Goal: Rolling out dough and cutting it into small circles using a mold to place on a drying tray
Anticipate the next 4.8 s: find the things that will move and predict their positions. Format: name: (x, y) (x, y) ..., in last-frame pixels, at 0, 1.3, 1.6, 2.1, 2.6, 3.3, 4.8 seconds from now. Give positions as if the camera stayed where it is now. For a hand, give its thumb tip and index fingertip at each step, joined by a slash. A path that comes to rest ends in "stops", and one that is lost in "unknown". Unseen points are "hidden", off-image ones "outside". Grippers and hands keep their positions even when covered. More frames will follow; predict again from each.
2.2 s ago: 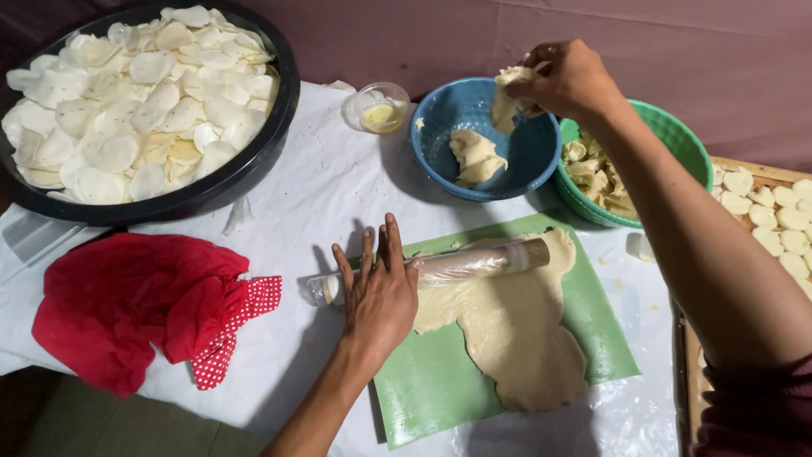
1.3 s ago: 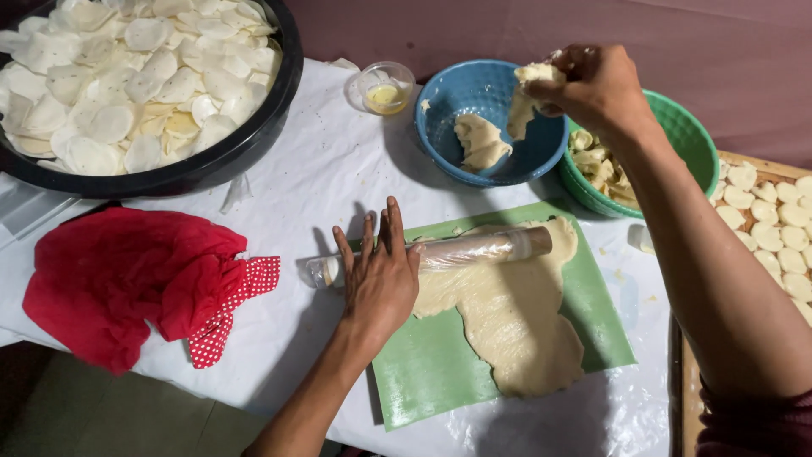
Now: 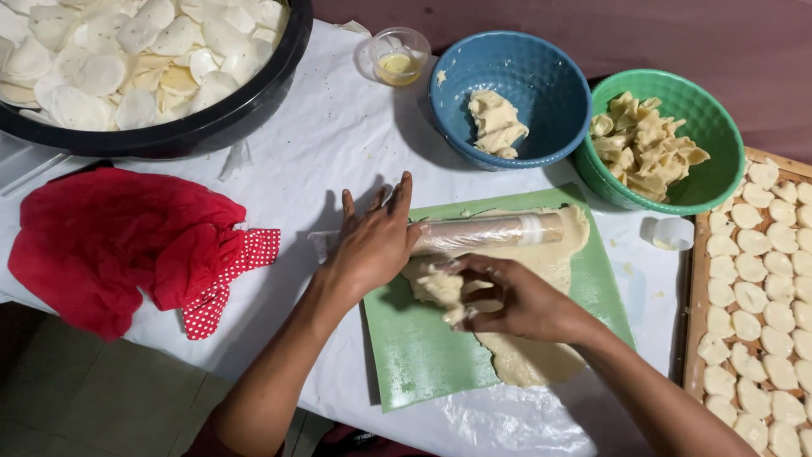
plastic-wrapped wooden rolling pin: (438, 236) (441, 267) (438, 268) (444, 273) (446, 290) (438, 275) (446, 320)
handful of dough: (440, 288) (440, 298) (436, 299) (432, 306) (436, 316) (438, 307) hidden
left hand: (420, 224)/(403, 177) (400, 268)/(419, 218) (389, 280)/(422, 229) (387, 289)/(415, 234) (380, 319)/(415, 274) (416, 278)/(401, 230) (426, 344)/(404, 290)
right hand: (465, 337)/(451, 288) (468, 308)/(464, 288) (482, 347)/(463, 307) (467, 345)/(450, 307) (479, 352)/(466, 314) (455, 257)/(459, 206) (467, 336)/(482, 278)

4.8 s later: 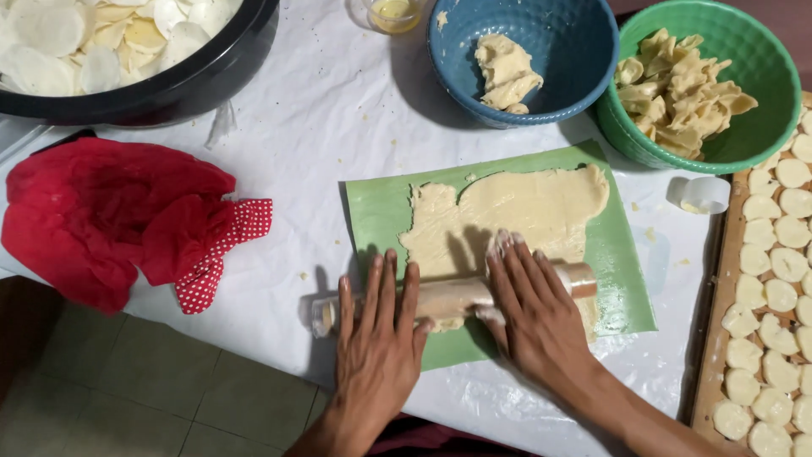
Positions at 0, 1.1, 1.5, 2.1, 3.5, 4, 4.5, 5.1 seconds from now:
plastic-wrapped wooden rolling pin: (453, 298) (447, 248) (462, 327) (444, 293) (419, 162) (427, 163) stops
small translucent round cutter: (704, 196) (704, 196) (704, 196) (704, 196) (704, 196) (708, 230) (468, 265) (426, 317)
left hand: (431, 322)/(409, 266) (425, 213)/(383, 160) (454, 390)/(422, 327) (440, 307)/(404, 248) (421, 179)/(421, 124) (358, 332)/(320, 294) (384, 345)/(394, 360) (390, 359)/(401, 358)
right hand: (475, 316)/(494, 254) (470, 213)/(481, 154) (494, 383)/(506, 314) (529, 307)/(532, 243) (681, 238)/(712, 224) (683, 232)/(749, 217) (466, 290)/(477, 240) (424, 340)/(440, 306)

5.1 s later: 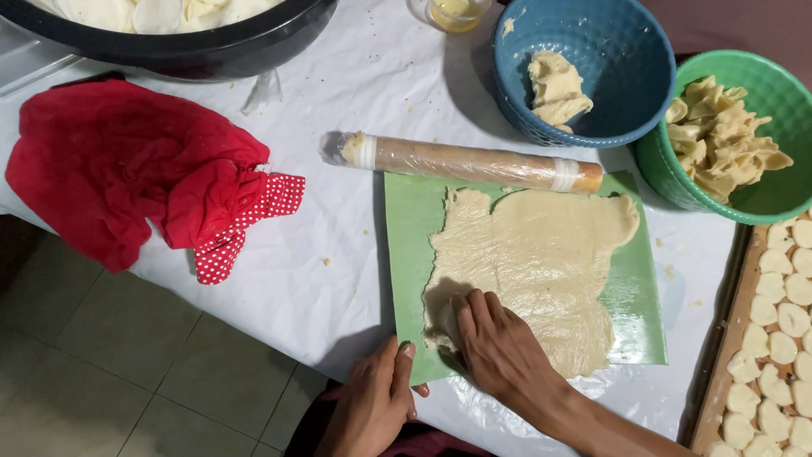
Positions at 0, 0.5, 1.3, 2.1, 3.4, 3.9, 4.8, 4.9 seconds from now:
small translucent round cutter: (450, 320) (457, 312) (447, 282) (464, 239) (527, 273) (484, 321) (492, 278) (492, 278)
right hand: (444, 343)/(466, 311) (460, 325)/(466, 285) (440, 293)/(454, 250) (456, 246)/(478, 222) (524, 290)/(543, 253) (477, 335)/(500, 291) (484, 293)/(511, 253) (482, 291)/(509, 257)

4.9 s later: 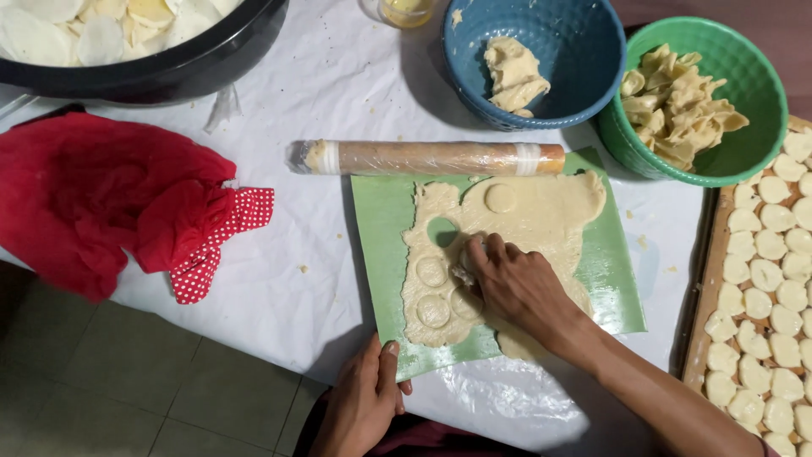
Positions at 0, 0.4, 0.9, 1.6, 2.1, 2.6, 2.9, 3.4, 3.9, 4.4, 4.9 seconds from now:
small translucent round cutter: (464, 265) (513, 249) (529, 268) (507, 315) (555, 304) (542, 327) (563, 323) (529, 289) (539, 278) (506, 245) (509, 233)
right hand: (456, 280)/(479, 243) (514, 263)/(516, 233) (541, 269)/(519, 258) (511, 326)/(523, 287) (561, 313)/(561, 286) (551, 336)/(562, 302) (564, 339)/(574, 309) (516, 303)/(546, 268) (538, 294)/(551, 272) (493, 256)/(522, 226) (506, 244)/(525, 223)

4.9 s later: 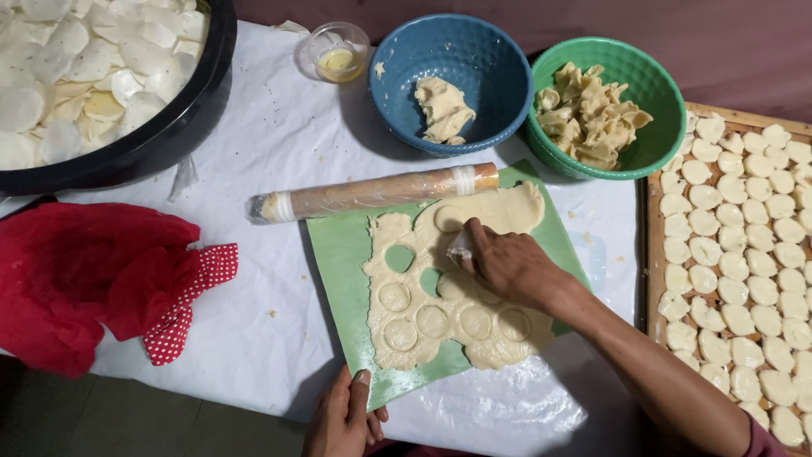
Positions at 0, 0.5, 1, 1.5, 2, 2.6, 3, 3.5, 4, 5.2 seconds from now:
small translucent round cutter: (462, 246) (506, 247) (499, 253) (522, 213) (512, 214) (483, 218) (480, 223) (482, 200) (443, 244) hidden
small dough disc: (449, 218) (449, 218) (449, 218) (449, 218) (449, 218) (449, 218) (449, 218) (449, 218) hidden (464, 210)
right hand: (460, 257)/(475, 235) (500, 256)/(523, 229) (495, 264)/(513, 241) (521, 224)/(540, 197) (509, 220)/(529, 191) (483, 230)/(497, 194) (471, 229)/(492, 212) (480, 213)/(495, 187) (451, 266)/(449, 222) (464, 226)/(464, 196)

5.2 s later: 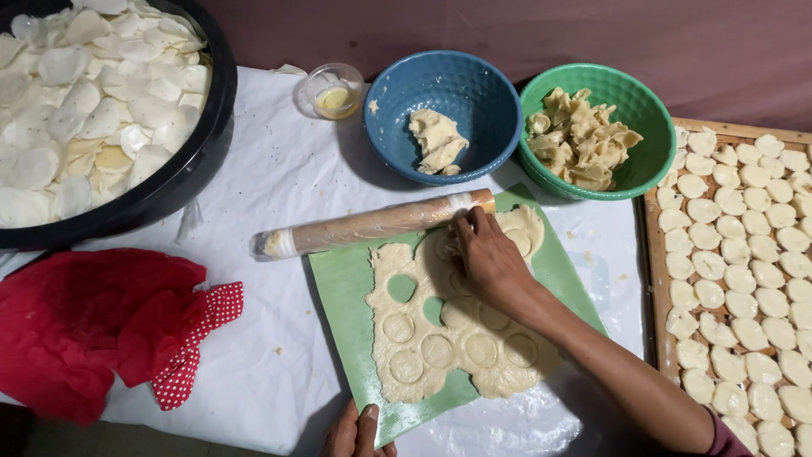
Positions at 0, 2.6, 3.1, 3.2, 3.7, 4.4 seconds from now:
small translucent round cutter: hidden (509, 280) (509, 272) (482, 267) (416, 264) (435, 235)
left hand: (368, 417)/(379, 391) (353, 440)/(361, 410) (367, 433)/(374, 401) (368, 428)/(379, 398) stops
right hand: (458, 250)/(455, 222) (665, 313)/(674, 273) (499, 284)/(524, 250) (480, 285)/(492, 242) (418, 284)/(420, 239) (441, 235)/(442, 223)

